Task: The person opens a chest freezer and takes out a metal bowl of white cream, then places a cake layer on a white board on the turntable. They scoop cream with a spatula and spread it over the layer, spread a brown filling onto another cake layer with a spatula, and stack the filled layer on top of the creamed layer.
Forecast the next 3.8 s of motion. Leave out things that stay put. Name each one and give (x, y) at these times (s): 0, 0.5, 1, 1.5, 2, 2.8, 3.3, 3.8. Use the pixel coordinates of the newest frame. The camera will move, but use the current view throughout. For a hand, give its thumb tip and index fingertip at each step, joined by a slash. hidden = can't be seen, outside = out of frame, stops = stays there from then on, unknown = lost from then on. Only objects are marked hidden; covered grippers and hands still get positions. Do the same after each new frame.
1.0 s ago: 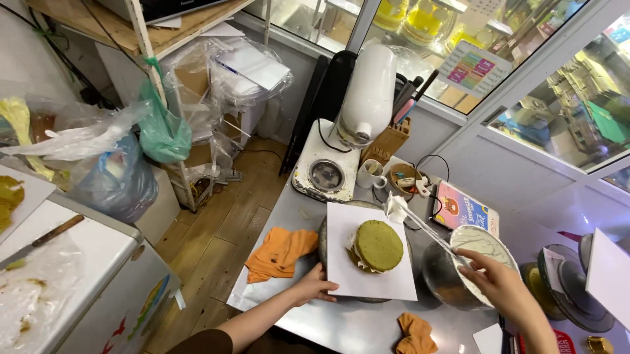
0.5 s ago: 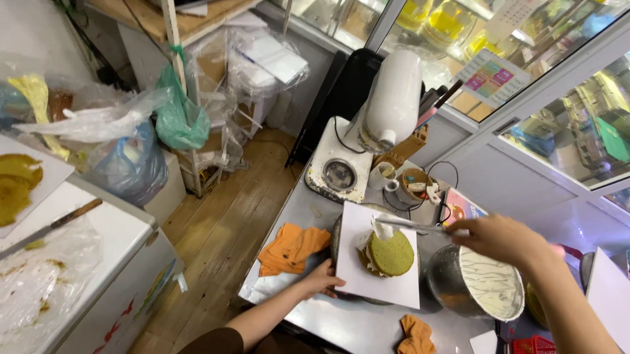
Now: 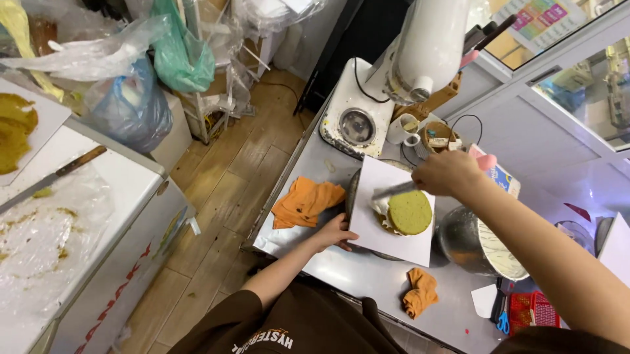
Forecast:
metal spatula with pink handle: (409, 186) (406, 187) (407, 212) (412, 207) (401, 213) (403, 188) (505, 267) hidden
green layered cake: (407, 212) (407, 212) (412, 217) (408, 215) (403, 212) (400, 217) (408, 208) (428, 213)
white square cake board: (394, 211) (393, 211) (397, 217) (393, 217) (393, 216) (393, 220) (396, 213) (416, 219)
round metal turntable: (387, 211) (386, 205) (388, 210) (389, 207) (389, 206) (387, 210) (389, 211) (408, 217)
left hand: (357, 236)/(355, 219) (358, 237)/(356, 221) (364, 244)/(359, 226) (351, 222)/(347, 205) (346, 212)/(342, 195) (343, 215)/(338, 196) (355, 232)/(345, 210) (361, 214)/(339, 173)
right hand: (422, 189)/(424, 186) (423, 192)/(422, 187) (425, 205)/(421, 205) (432, 207)/(431, 204) (426, 205)/(424, 205) (430, 191)/(423, 185) (489, 280)/(497, 273) unknown

